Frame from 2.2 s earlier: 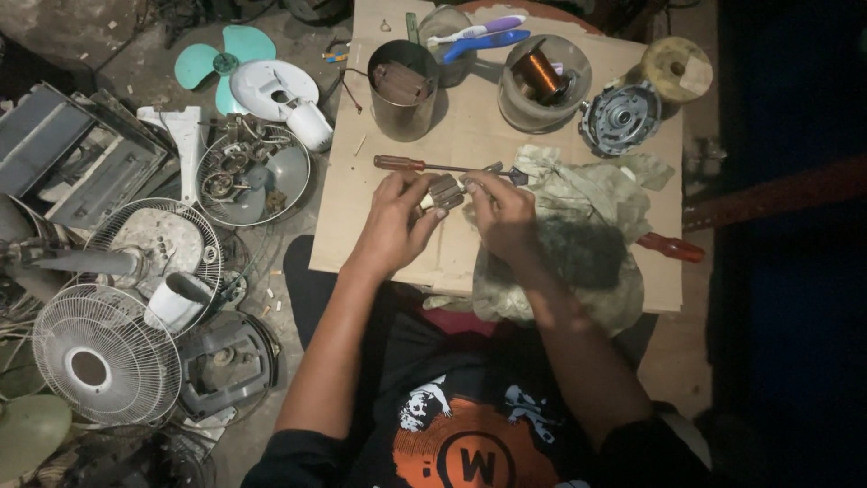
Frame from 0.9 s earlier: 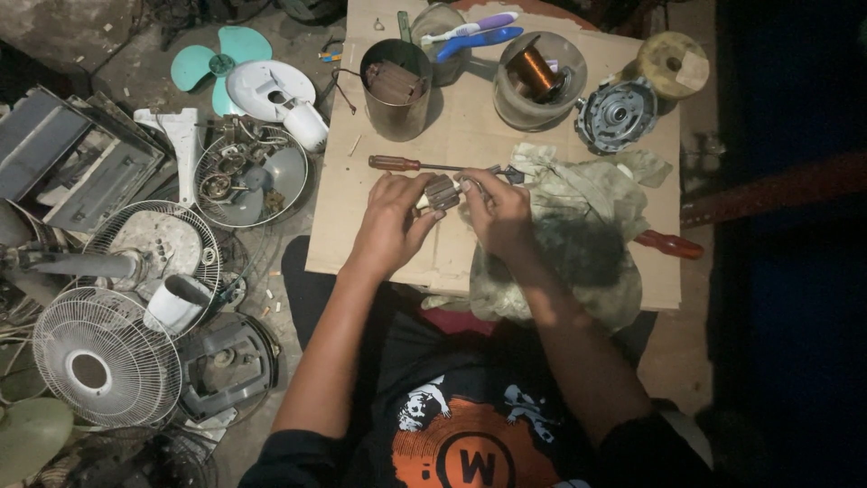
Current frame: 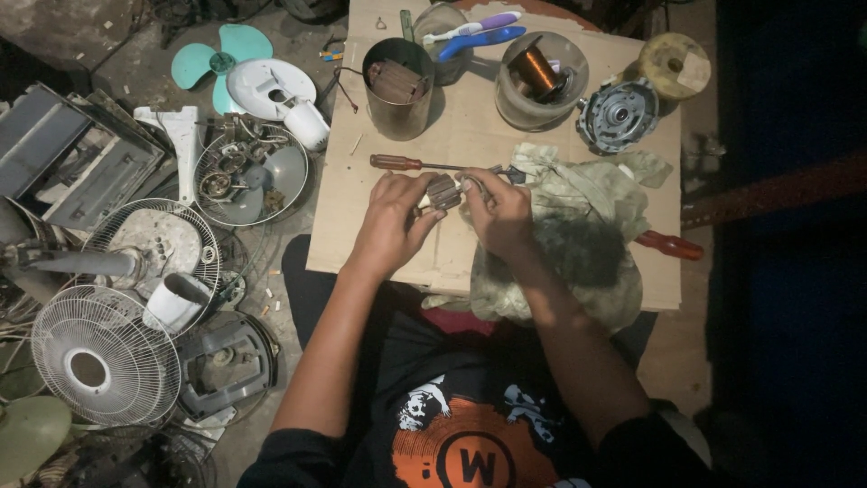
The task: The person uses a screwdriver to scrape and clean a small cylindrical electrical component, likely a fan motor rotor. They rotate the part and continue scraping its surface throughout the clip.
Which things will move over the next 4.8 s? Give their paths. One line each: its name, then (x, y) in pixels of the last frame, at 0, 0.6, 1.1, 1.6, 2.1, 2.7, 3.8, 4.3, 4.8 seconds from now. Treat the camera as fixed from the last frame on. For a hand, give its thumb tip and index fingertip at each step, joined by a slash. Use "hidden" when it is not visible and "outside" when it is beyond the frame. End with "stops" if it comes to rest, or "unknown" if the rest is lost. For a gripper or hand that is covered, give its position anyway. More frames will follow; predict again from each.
left hand: (440, 217)/(434, 178) (441, 215)/(434, 176) (441, 213)/(434, 175) (440, 214)/(433, 176) (438, 214)/(433, 176) (439, 218)/(434, 178) (440, 221)/(422, 190) (435, 222)/(424, 199) (436, 223)/(423, 197)
right hand: (469, 184)/(458, 180) (465, 188)/(456, 182) (461, 190)/(453, 181) (455, 190)/(447, 179) (449, 188)/(444, 183) (449, 187)/(439, 182) (455, 189)/(447, 186) stops

